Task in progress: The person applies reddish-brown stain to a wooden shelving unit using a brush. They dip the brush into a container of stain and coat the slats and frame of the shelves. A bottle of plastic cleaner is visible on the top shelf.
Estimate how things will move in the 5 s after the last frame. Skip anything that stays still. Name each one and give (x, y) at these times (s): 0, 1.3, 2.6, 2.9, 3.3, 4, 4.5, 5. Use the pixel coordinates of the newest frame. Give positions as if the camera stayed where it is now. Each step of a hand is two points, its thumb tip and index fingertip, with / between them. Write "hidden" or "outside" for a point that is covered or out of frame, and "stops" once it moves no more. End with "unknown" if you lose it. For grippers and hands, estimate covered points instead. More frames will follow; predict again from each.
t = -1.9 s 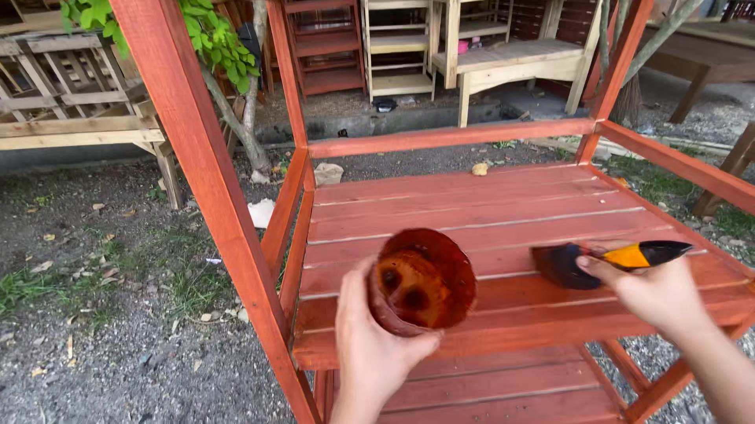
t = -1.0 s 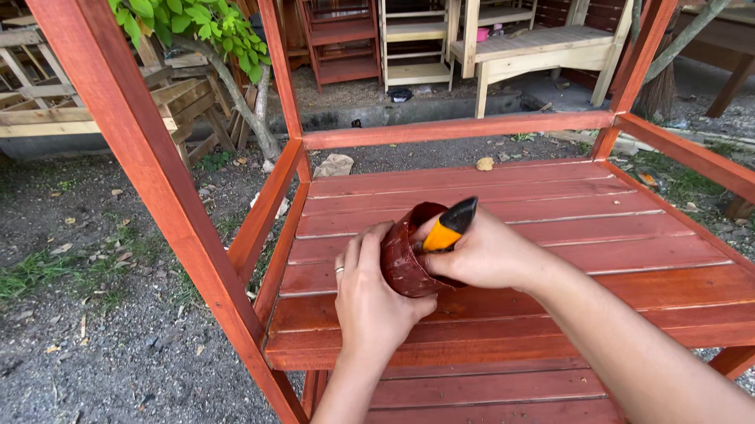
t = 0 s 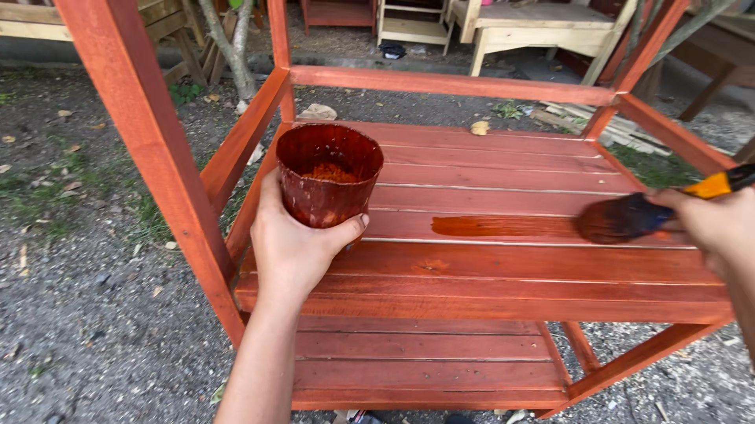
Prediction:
red-stained plastic container: (329, 175) (424, 189) (372, 198) (348, 199) (322, 218) (293, 221) (248, 235) (180, 272)
paintbrush with yellow and black handle: (670, 205) (674, 254) (685, 229) (466, 219) (660, 216) (597, 215) (332, 182) (306, 203)
left hand: (363, 217)/(299, 161) (451, 235)/(395, 174) (405, 242)/(345, 183) (384, 242)/(321, 187) (359, 260)/(291, 202) (335, 262)/(255, 200) (297, 276)/(220, 222) (238, 299)/(155, 259)
right hand: (651, 193)/(665, 198) (667, 257)/(671, 234) (657, 225)/(675, 222) (460, 217)/(465, 210) (634, 202)/(642, 202) (579, 208)/(583, 201) (317, 187)/(319, 180) (302, 214)/(292, 195)

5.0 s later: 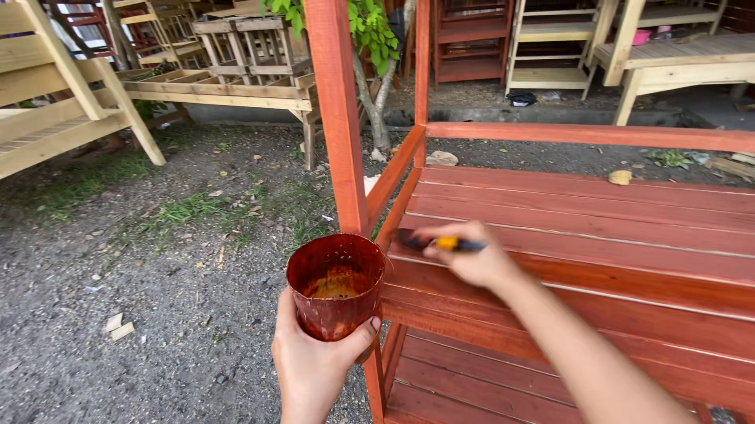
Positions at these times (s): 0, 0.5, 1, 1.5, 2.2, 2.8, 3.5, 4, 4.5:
red-stained plastic container: (336, 286) (332, 291) (330, 285) (334, 288) (369, 287) (386, 276) (395, 267) (418, 231) (438, 220)
paintbrush with yellow and black handle: (434, 243) (417, 250) (429, 262) (438, 232) (583, 233) (610, 253) (544, 259) (667, 304) (629, 282)
left hand: (375, 317)/(320, 273) (371, 322)/(319, 277) (369, 317)/(317, 273) (372, 323)/(318, 275) (408, 323)/(353, 267) (426, 317)/(372, 259) (436, 311)/(381, 252) (460, 277)/(405, 214) (475, 265)/(420, 199)
right hand: (429, 252)/(422, 234) (420, 264)/(402, 249) (428, 272)/(407, 261) (444, 251)/(428, 239) (562, 251)/(544, 235) (580, 264)/(563, 249) (525, 279)/(512, 259) (642, 320)/(631, 292) (602, 298)/(595, 279)

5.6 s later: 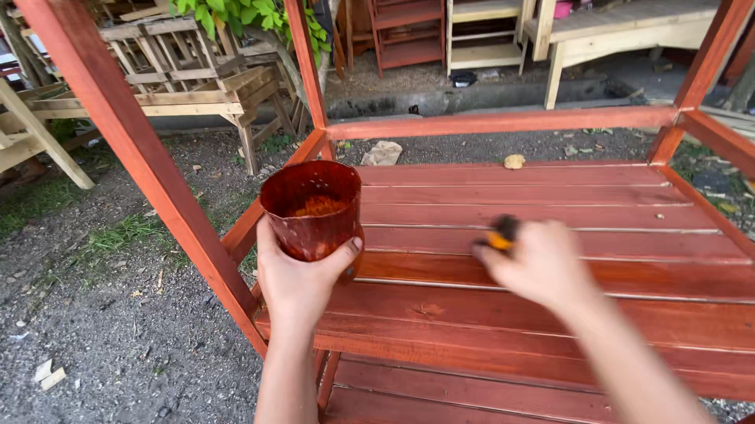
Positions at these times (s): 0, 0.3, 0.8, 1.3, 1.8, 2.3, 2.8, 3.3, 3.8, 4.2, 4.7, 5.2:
red-stained plastic container: (313, 212) (289, 214) (382, 220) (388, 230) (348, 202) (369, 216) (381, 213) (399, 217) (403, 218) (425, 223) (454, 229) (369, 226)
paintbrush with yellow and black handle: (498, 241) (370, 224) (617, 182) (409, 233) (534, 183) (705, 213) (493, 255) (739, 252) outside outside outside (578, 257)
left hand: (356, 240)/(295, 202) (335, 242)/(274, 203) (402, 261)/(352, 204) (404, 266)/(372, 200) (371, 240)/(319, 195) (395, 252)/(344, 205) (414, 249)/(365, 201) (435, 255)/(388, 204) (443, 258)/(394, 208) (462, 265)/(413, 213) (486, 275)/(436, 216) (403, 264)/(348, 212)
right hand: (483, 252)/(504, 247) (352, 223)/(355, 223) (592, 180)/(592, 169) (406, 253)/(389, 232) (513, 173)/(519, 175) (683, 208)/(694, 203) (495, 267)/(493, 257) (718, 250)/(732, 247) (736, 278)/(739, 257) (742, 278)/(740, 255) outside (578, 274)/(570, 254)

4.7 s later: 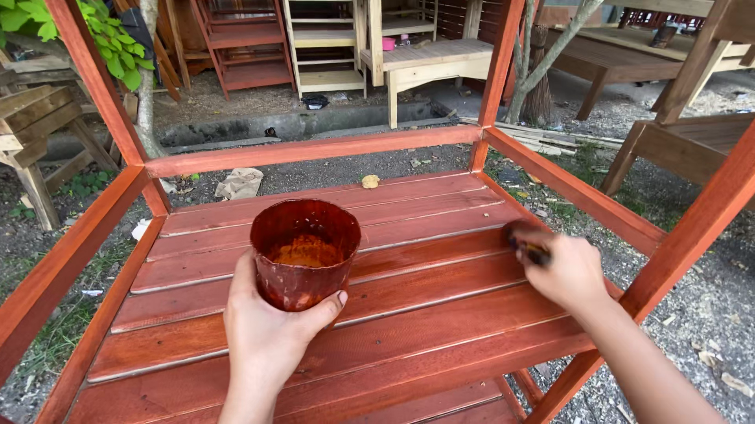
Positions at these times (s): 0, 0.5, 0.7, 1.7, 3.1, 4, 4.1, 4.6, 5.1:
red-stained plastic container: (304, 256) (206, 272) (120, 298) (211, 289) (36, 362) (30, 370) (33, 362) (32, 353) (38, 359)
paintbrush with yellow and black handle: (527, 245) (420, 257) (266, 278) (245, 265) (154, 280) (159, 277) (168, 281) (159, 248) (196, 228)
left hand: (341, 295)/(284, 246) (254, 305)/(176, 261) (194, 326)/(94, 285) (231, 332)/(167, 259) (100, 367)/(12, 342) (94, 374)/outside (92, 369)/outside (75, 371)/outside (86, 373)/outside
right hand: (529, 253)/(526, 235) (422, 272)/(414, 255) (277, 296)/(259, 276) (247, 294)/(226, 285) (157, 306)/(129, 294) (163, 295)/(132, 285) (172, 301)/(141, 297) (155, 281)/(141, 270) (182, 244)/(171, 236)

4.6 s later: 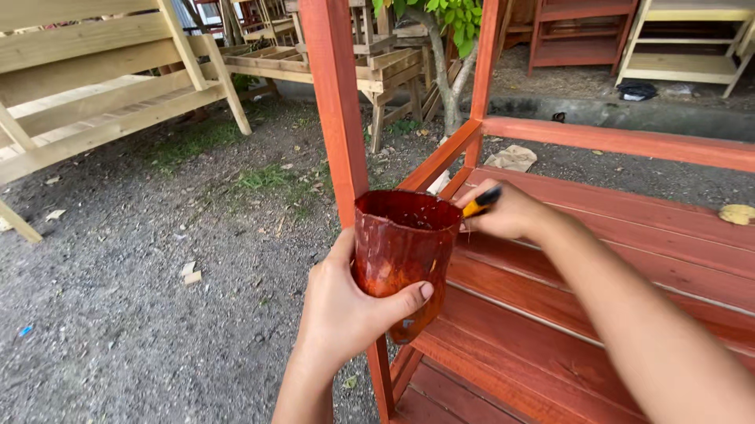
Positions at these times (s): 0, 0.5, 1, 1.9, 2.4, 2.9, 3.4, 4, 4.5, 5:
red-stained plastic container: (403, 259) (404, 265) (409, 264) (419, 258) (436, 272) (408, 266) (433, 261) (469, 288) (451, 273) (489, 291)
paintbrush with yellow and black handle: (471, 208) (506, 203) (689, 248) outside (592, 230) (470, 181) (652, 267) outside (648, 280) outside
left hand: (425, 290)/(385, 236) (429, 296)/(385, 240) (437, 293)/(392, 248) (448, 289)/(405, 232) (465, 306)/(420, 241) (437, 300)/(393, 235) (466, 294)/(421, 234) (502, 322)/(450, 263) (488, 309)/(431, 253) (526, 330)/(466, 263)
right hand: (457, 235)/(450, 221) (489, 213)/(481, 201) (668, 254)/(655, 244) outside/(703, 334) (573, 239)/(565, 235) (448, 193)/(443, 188) (638, 275)/(623, 258) outside (630, 271)/(642, 275) outside

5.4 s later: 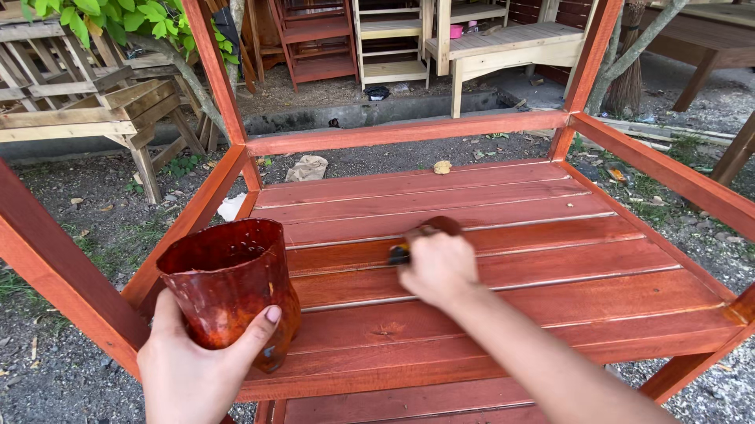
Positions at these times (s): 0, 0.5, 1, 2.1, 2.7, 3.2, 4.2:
red-stained plastic container: (232, 291) (234, 286) (283, 281) (286, 272) (300, 270) (325, 288) (312, 246)
paintbrush with yellow and black handle: (420, 243) (419, 235) (463, 245) (400, 207) (497, 175) (342, 279) (380, 207)
left hand: (273, 309)/(210, 279) (272, 305)/(212, 284) (322, 304)/(251, 264) (320, 304)/(250, 259) (326, 306)/(253, 249) (345, 308)/(288, 250) (332, 286)/(273, 229)
right hand: (410, 261)/(416, 249) (409, 229)/(419, 240) (454, 251)/(451, 237) (387, 200)/(385, 197) (484, 178)/(481, 162) (343, 302)/(322, 275) (367, 203)/(366, 196)

